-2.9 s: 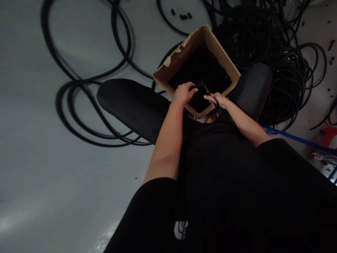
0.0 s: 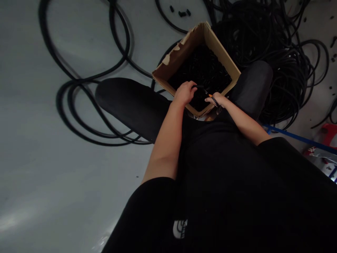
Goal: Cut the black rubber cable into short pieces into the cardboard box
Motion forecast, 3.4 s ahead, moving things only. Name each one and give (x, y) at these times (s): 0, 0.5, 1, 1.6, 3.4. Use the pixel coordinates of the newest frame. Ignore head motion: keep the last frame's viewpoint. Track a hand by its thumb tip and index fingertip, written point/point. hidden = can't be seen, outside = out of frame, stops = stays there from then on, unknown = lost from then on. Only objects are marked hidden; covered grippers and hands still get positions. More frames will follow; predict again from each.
left hand: (195, 89)/(198, 86) (200, 90)/(199, 83) (202, 90)/(202, 83) (204, 92)/(204, 87) (204, 91)/(200, 88)
right hand: (206, 101)/(210, 101) (204, 104)/(207, 103) (202, 104)/(207, 102) (197, 99)/(207, 100) (198, 103)/(205, 99)

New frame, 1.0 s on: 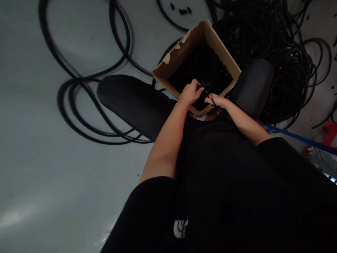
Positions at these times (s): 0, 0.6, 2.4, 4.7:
left hand: (202, 89)/(203, 82) (205, 91)/(205, 86) (204, 90)/(201, 87) (201, 96)/(200, 96)

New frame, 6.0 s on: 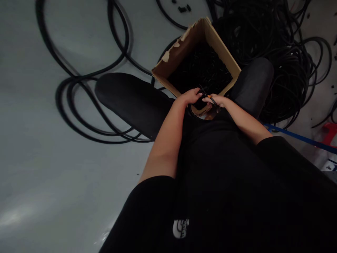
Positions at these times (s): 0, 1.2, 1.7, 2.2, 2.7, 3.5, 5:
long black rubber cable: (200, 92) (198, 89) (195, 90) (198, 93) (196, 91) (193, 87) (193, 93)

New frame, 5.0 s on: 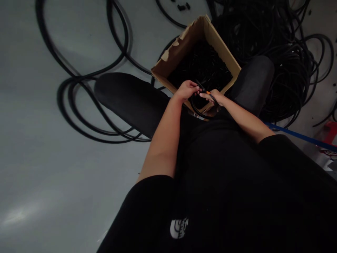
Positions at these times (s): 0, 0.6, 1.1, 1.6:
left hand: (202, 91)/(199, 88) (202, 86)/(194, 83) (204, 84)/(197, 85) (204, 75)/(197, 82)

